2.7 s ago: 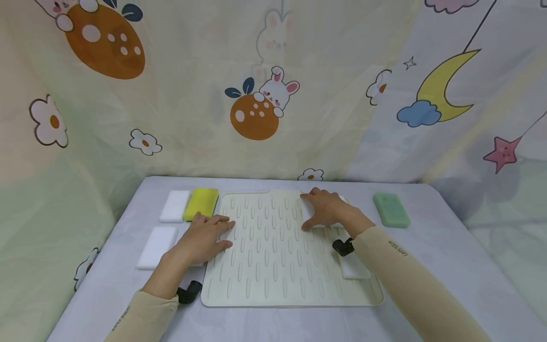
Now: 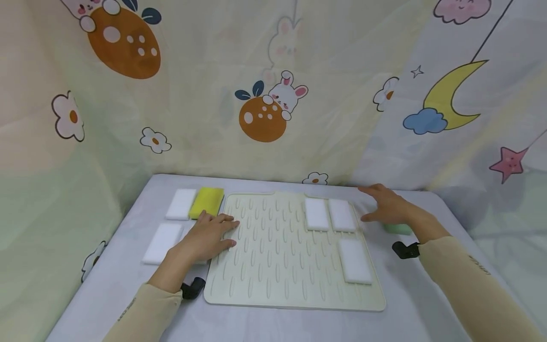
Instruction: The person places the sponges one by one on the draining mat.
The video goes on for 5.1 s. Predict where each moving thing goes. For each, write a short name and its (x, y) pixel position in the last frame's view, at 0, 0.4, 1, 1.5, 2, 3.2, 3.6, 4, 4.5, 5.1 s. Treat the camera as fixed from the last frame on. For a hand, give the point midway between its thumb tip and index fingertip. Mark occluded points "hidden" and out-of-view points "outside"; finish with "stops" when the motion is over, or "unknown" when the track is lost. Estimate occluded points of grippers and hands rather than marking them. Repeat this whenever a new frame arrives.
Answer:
green sponge: (396, 225) (396, 225) (392, 217) (393, 217) (391, 216) (390, 215) (391, 216) (392, 215) (390, 217) (381, 218)
right hand: (362, 204) (372, 208) (386, 214) (390, 216) (388, 217) (385, 216) (386, 217) (387, 217) (382, 217) (371, 219)

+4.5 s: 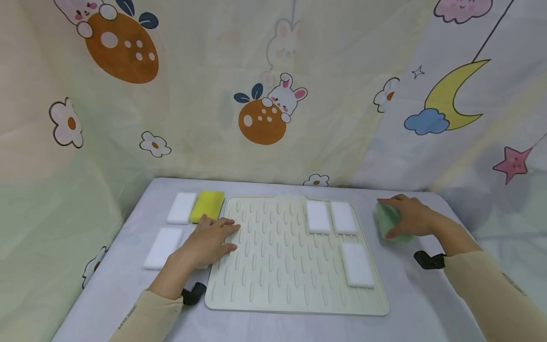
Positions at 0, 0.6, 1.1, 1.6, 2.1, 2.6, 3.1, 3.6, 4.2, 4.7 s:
green sponge: (391, 221) (383, 223) (371, 226) (358, 234) (338, 242) (332, 250) (328, 256) stops
right hand: (384, 219) (373, 222) (362, 225) (349, 232) (331, 240) (323, 248) (319, 255) (316, 258) stops

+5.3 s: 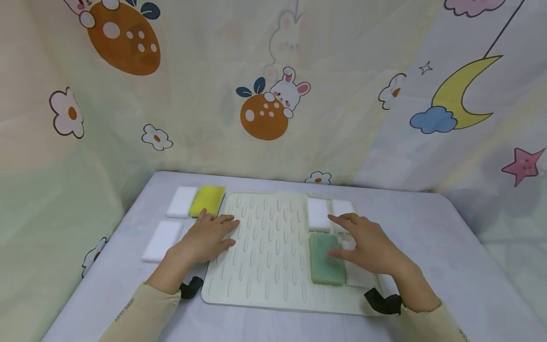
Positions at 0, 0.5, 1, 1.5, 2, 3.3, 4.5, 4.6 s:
right hand: (331, 236) (364, 225) (366, 233) stops

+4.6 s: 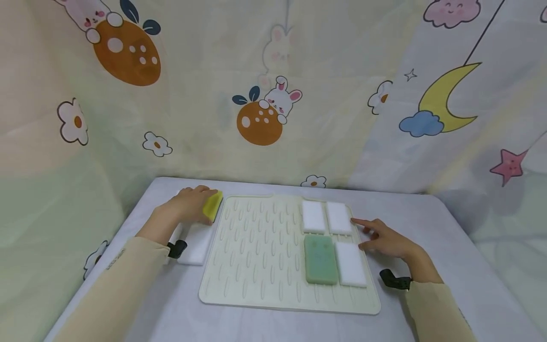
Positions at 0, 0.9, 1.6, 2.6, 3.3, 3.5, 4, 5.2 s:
yellow sponge: (209, 206) (207, 206) (207, 206) (219, 207) (235, 210) stops
left hand: (215, 208) (220, 207) (220, 206) (232, 208) (249, 212) stops

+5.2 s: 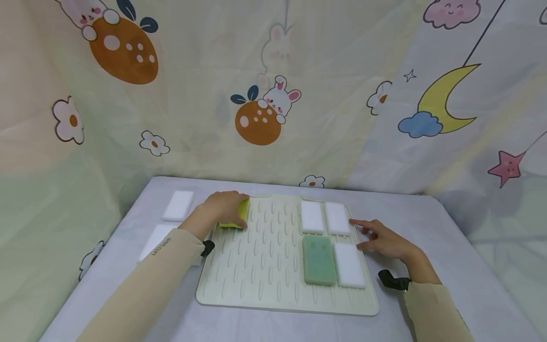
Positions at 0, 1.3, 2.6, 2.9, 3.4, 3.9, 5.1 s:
white sponge: (195, 252) (195, 252) (195, 252) (195, 248) (197, 247) (198, 245) (223, 226)
left hand: (249, 213) (228, 220) (206, 250) (206, 251) (206, 250) (208, 247) (230, 226)

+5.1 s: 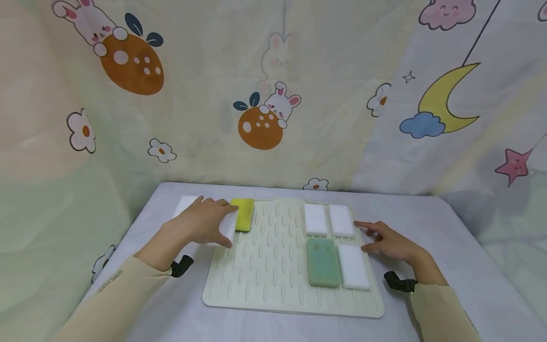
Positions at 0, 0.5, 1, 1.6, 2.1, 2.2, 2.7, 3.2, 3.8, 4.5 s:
white sponge: (223, 227) (251, 218) (265, 214) (269, 217) stops
left hand: (234, 229) (261, 218) (277, 216) (282, 218) (281, 220) (281, 220) (280, 220) (280, 220) (281, 221) (278, 218)

